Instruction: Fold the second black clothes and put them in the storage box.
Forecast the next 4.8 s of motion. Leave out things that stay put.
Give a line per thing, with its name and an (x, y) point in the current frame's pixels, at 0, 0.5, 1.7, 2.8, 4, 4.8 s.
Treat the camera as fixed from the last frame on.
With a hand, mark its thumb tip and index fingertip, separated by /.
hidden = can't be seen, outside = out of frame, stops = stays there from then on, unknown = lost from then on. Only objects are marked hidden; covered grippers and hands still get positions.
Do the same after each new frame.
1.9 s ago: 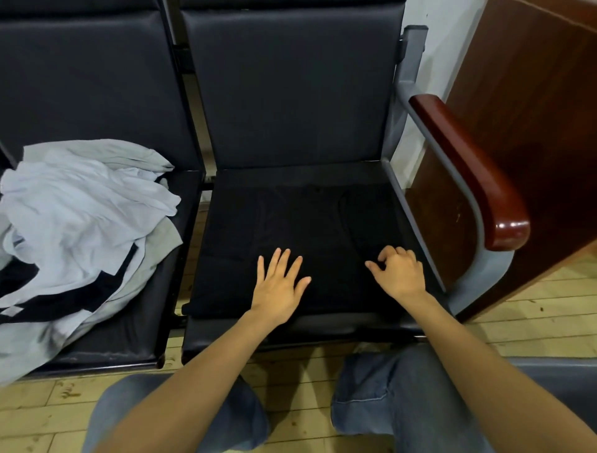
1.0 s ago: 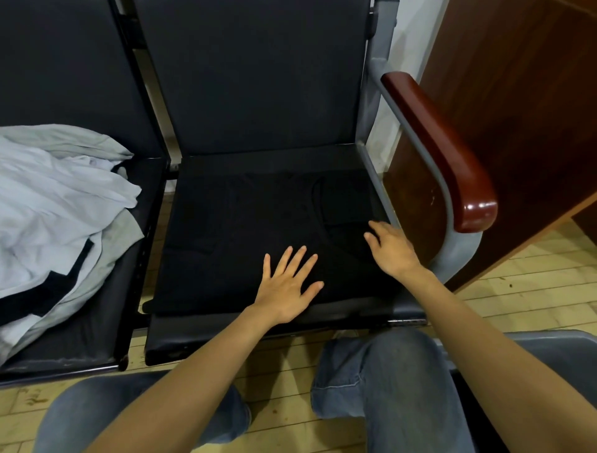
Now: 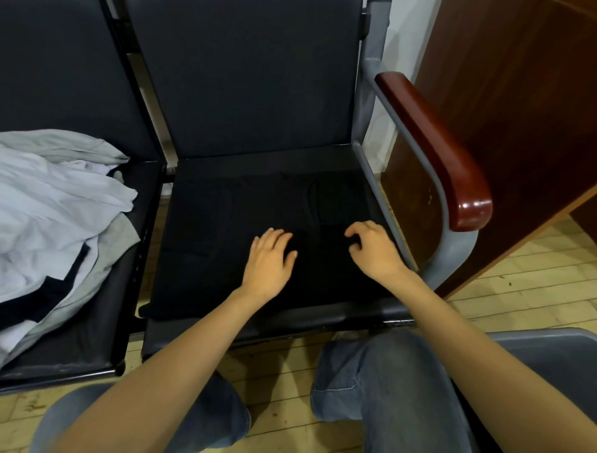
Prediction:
black tank top: (275, 241) (268, 236) (274, 232) (287, 227) (301, 236) (273, 233)
left hand: (294, 248)/(288, 227) (306, 249)/(298, 231) (174, 245)/(162, 249) (272, 258)/(258, 250) (384, 290)/(378, 277) (296, 277)/(281, 266)
right hand: (354, 242)/(347, 231) (312, 182)/(320, 171) (192, 203)/(193, 197) (251, 180)/(253, 167) (350, 184)/(348, 177) (265, 178)/(271, 175)

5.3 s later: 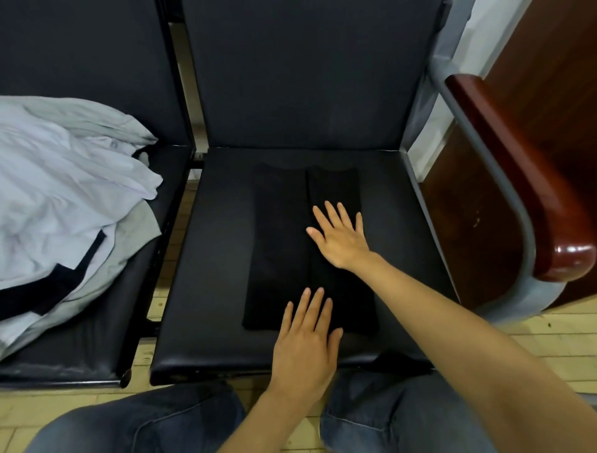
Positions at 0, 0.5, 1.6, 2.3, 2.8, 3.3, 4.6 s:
black tank top: (308, 248) (309, 249) (310, 305) (303, 284) (296, 284) (296, 284) outside
left hand: (336, 320)/(326, 315) (270, 339)/(274, 315) (268, 266)/(271, 274) (244, 257)/(238, 250) (276, 263)/(263, 233) (279, 275)/(262, 246) outside
right hand: (311, 226)/(317, 205) (339, 314)/(338, 299) (339, 261)/(337, 271) (350, 240)/(355, 222) (307, 255)/(314, 226) (305, 266)/(316, 236) outside

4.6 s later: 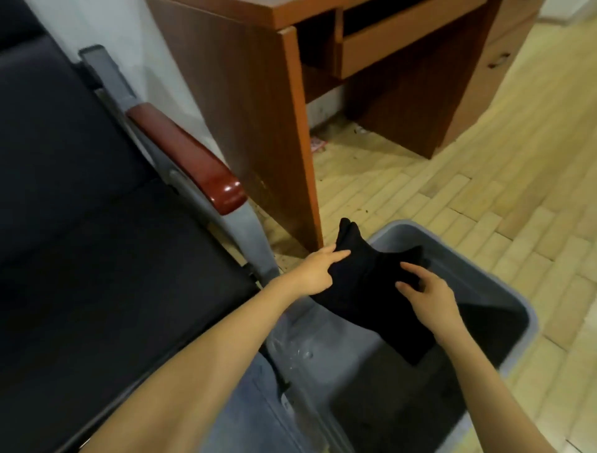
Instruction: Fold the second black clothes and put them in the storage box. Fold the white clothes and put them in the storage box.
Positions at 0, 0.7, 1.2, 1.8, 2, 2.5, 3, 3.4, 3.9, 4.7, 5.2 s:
black tank top: (375, 290) (408, 309) (397, 299) hidden hidden hidden hidden hidden hidden hidden hidden
white tank top: outside outside outside outside outside outside outside outside outside (100, 314) (102, 315)
left hand: (319, 275)/(347, 246) (374, 294)/(395, 279) (360, 300)/(368, 286) (130, 304)/(131, 268) outside outside outside outside outside (37, 356)/(37, 355) (11, 322)/(21, 323)
right hand: (396, 281)/(399, 260) (435, 328)/(440, 307) (403, 311)/(412, 295) (199, 268)/(196, 243) (41, 303)/(30, 272) outside outside outside outside (116, 293)/(109, 296) (124, 297)/(123, 295)

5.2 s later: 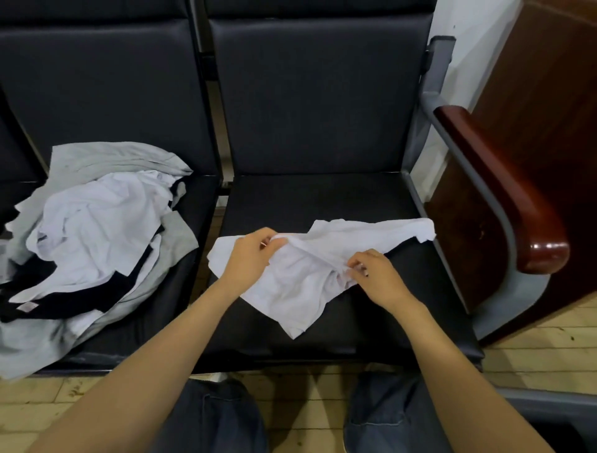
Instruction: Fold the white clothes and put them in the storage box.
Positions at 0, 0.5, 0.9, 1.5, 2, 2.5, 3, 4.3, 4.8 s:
white tank top: (310, 263) (319, 264) (318, 264) (322, 247) (317, 243) (332, 259) (333, 267) (320, 274) (326, 288)
left hand: (281, 234)/(282, 238) (327, 251)/(333, 230) (292, 294)/(283, 282) (318, 268)/(306, 246) (312, 260)/(309, 265) (313, 265)/(309, 263) (307, 245)/(302, 248) (239, 247)/(225, 233) (317, 291)/(320, 263)
right hand: (349, 268)/(348, 265) (356, 268)/(346, 264) (341, 272)/(346, 247) (361, 256)/(356, 250) (362, 258)/(379, 258) (378, 289)/(388, 283) (350, 242)/(350, 244) (403, 249)/(405, 255) (343, 240)/(352, 233)

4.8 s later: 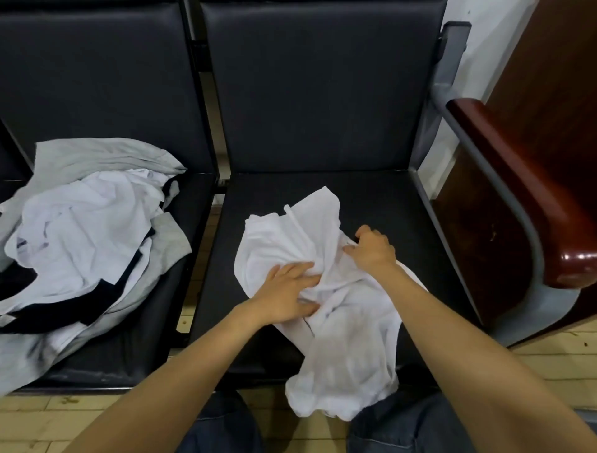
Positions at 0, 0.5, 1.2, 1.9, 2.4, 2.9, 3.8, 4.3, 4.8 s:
white tank top: (328, 294) (352, 305) (349, 312) (327, 307) (330, 288) (327, 276) (324, 281) (322, 281) (325, 289)
left hand: (319, 302)/(322, 271) (318, 283)/(300, 240) (284, 250)/(277, 244) (288, 283)/(270, 258) (280, 231)/(267, 206) (255, 232)/(249, 218) (255, 272)/(245, 280) (235, 294)/(234, 276) (259, 258)/(258, 241)
right hand: (347, 246)/(356, 238) (374, 247)/(387, 218) (336, 268)/(348, 241) (342, 260)/(356, 236) (345, 227)/(357, 205) (344, 223)/(351, 201) (334, 289)/(346, 259) (333, 288)/(345, 259) (335, 256)/(345, 245)

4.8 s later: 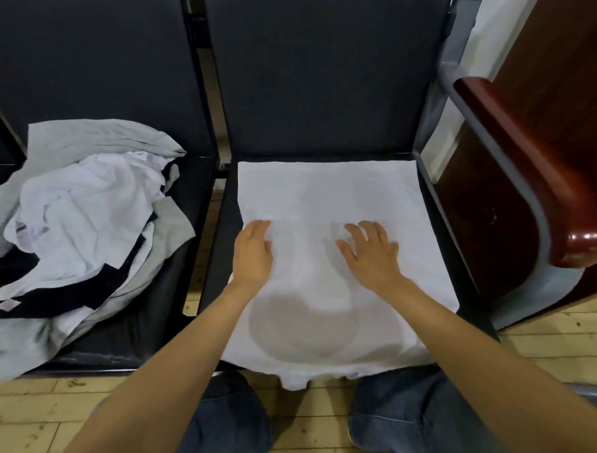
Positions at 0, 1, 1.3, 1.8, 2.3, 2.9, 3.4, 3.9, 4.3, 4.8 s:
white tank top: (331, 271) (332, 267) (331, 249) (325, 237) (324, 227) (327, 209) (332, 219) (366, 307) (374, 417) (337, 262)
left hand: (264, 241)/(263, 223) (301, 263)/(288, 238) (296, 224)/(284, 203) (302, 199)/(293, 187) (295, 229)/(292, 211) (302, 290)/(290, 275) (275, 282)/(276, 278) (263, 309)/(275, 332) (245, 332)/(247, 341) (264, 144)/(272, 144)
right hand: (341, 238)/(351, 227) (342, 243)/(354, 219) (338, 209)/(344, 190) (339, 236)/(341, 233) (348, 222)/(347, 203) (357, 289)/(361, 277) (387, 284)/(386, 284) (509, 329)/(498, 324) (554, 352)/(548, 365) (402, 134)/(396, 141)

